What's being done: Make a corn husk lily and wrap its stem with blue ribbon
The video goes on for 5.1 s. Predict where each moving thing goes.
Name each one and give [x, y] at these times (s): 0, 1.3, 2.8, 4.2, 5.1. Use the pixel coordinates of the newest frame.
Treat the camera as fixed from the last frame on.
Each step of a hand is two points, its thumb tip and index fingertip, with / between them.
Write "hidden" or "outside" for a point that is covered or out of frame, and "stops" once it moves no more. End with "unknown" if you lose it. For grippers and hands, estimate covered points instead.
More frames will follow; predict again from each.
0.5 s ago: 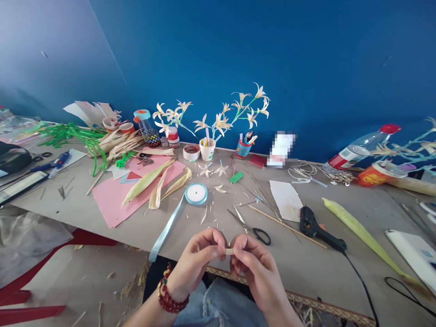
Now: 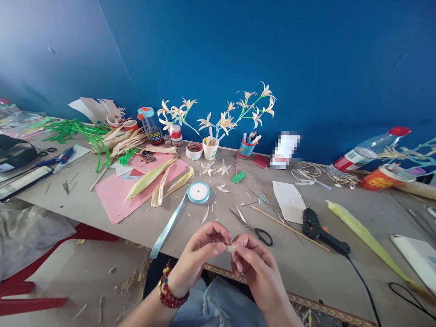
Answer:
small pale corn husk petal: [231, 248] hidden [221, 244] [224, 258] [228, 265]
left hand: [224, 245]/[228, 243] [220, 253]/[229, 251] [218, 245]/[218, 244] [221, 256]/[218, 263] [225, 265]/[220, 271]
right hand: [237, 242]/[240, 255] [226, 246]/[232, 260] [227, 251]/[225, 266] [232, 260]/[224, 258] [249, 250]/[246, 252]

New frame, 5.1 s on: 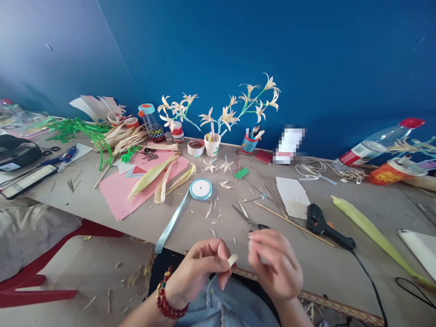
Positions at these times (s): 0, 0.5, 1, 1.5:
right hand: [253, 247]/[250, 249] [239, 268]/[229, 264] [257, 248]/[251, 247] [241, 253]/[244, 263]

